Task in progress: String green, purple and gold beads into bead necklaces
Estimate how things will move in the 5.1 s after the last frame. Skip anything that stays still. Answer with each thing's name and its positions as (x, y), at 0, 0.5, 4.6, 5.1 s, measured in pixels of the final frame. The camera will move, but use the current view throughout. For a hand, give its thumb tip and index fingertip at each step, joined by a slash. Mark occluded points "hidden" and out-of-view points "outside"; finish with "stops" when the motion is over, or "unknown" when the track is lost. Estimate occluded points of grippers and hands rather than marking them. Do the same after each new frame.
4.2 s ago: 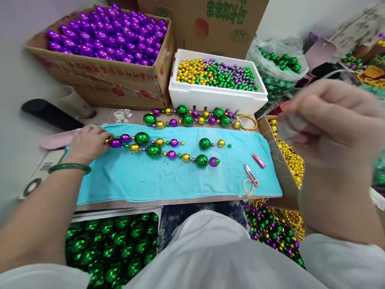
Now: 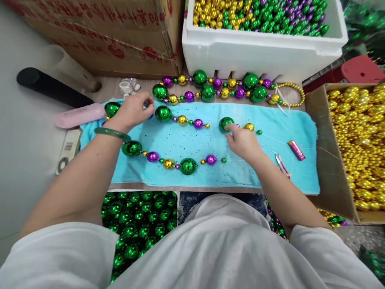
large green, purple and gold bead strand: (163, 113) (165, 129) (176, 116) (173, 115)
left hand: (152, 109)/(154, 106) (153, 132)/(159, 126) (217, 152)/(214, 152) (178, 157)/(170, 156)
right hand: (228, 135)/(227, 129) (221, 134)/(216, 120) outside (325, 135)/(323, 130)

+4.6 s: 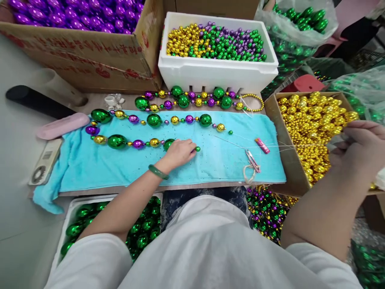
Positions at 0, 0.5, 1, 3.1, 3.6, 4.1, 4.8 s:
strand of small gold beads: hidden hidden hidden (353, 154) (210, 143) (233, 153) (259, 157)
pink thread snips: (253, 161) (253, 161) (253, 161) (253, 161) (253, 161) (253, 161) (274, 169)
left hand: (194, 151)/(192, 151) (158, 158)/(151, 157) (180, 144)/(182, 126) (335, 132)/(323, 132) unknown
right hand: (343, 131)/(349, 125) (269, 127)/(269, 123) (243, 144)/(237, 146) unknown

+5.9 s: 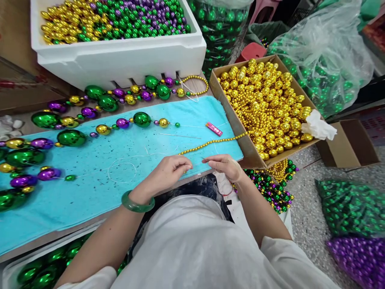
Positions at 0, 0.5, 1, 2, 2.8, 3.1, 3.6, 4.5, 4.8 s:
strand of small gold beads: (209, 143) (188, 149) (177, 150) (189, 152) (185, 151) (181, 152) (195, 144) (192, 145) (195, 143)
left hand: (190, 165)/(191, 171) (163, 154)/(163, 156) (155, 152)/(157, 154) (155, 148)/(156, 149) (171, 150)/(173, 152) (175, 150)/(176, 152) (159, 142)/(160, 141) (155, 145)/(158, 145) (160, 152)/(161, 154)
right hand: (207, 162)/(202, 163) (216, 143)/(211, 141) (201, 139)/(198, 140) (236, 178)/(237, 181) (192, 150)/(195, 152) (189, 149)/(192, 152) (161, 147)/(166, 150) (158, 152)/(161, 152) (157, 155)/(155, 145)

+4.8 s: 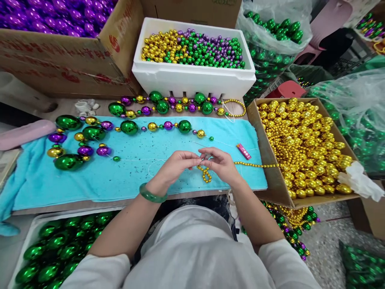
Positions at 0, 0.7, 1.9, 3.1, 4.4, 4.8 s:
strand of small gold beads: (238, 163) (213, 167) (207, 171) (205, 172) (203, 170) (197, 163)
left hand: (204, 161)/(202, 163) (203, 154)/(203, 154) (203, 157)/(203, 159) (201, 150)/(201, 152) (171, 146)/(170, 146) (159, 154)/(157, 152)
right hand: (200, 163)/(198, 154) (214, 152)/(212, 156) (208, 158)/(200, 158) (209, 156)/(205, 156) (230, 162)/(224, 159) (234, 165)/(231, 164)

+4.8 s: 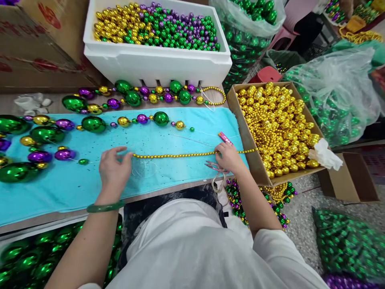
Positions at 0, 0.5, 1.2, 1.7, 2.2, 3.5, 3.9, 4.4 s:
strand of small gold beads: (177, 156) (177, 157) (165, 157) (161, 157) (165, 157) (175, 157) stops
left hand: (133, 151)/(131, 149) (223, 152)/(221, 157) (203, 149)/(200, 160) (206, 152)/(203, 161) (204, 152)/(205, 158) (119, 161)/(123, 163) (121, 171)/(124, 164) (128, 171)/(129, 162)
right hand: (217, 153)/(214, 153) (220, 155)/(217, 153) (233, 144)/(234, 146) (207, 156)/(208, 153) (225, 147)/(224, 139) (221, 153)/(226, 153) (214, 153)/(219, 152) (215, 153)/(219, 152)

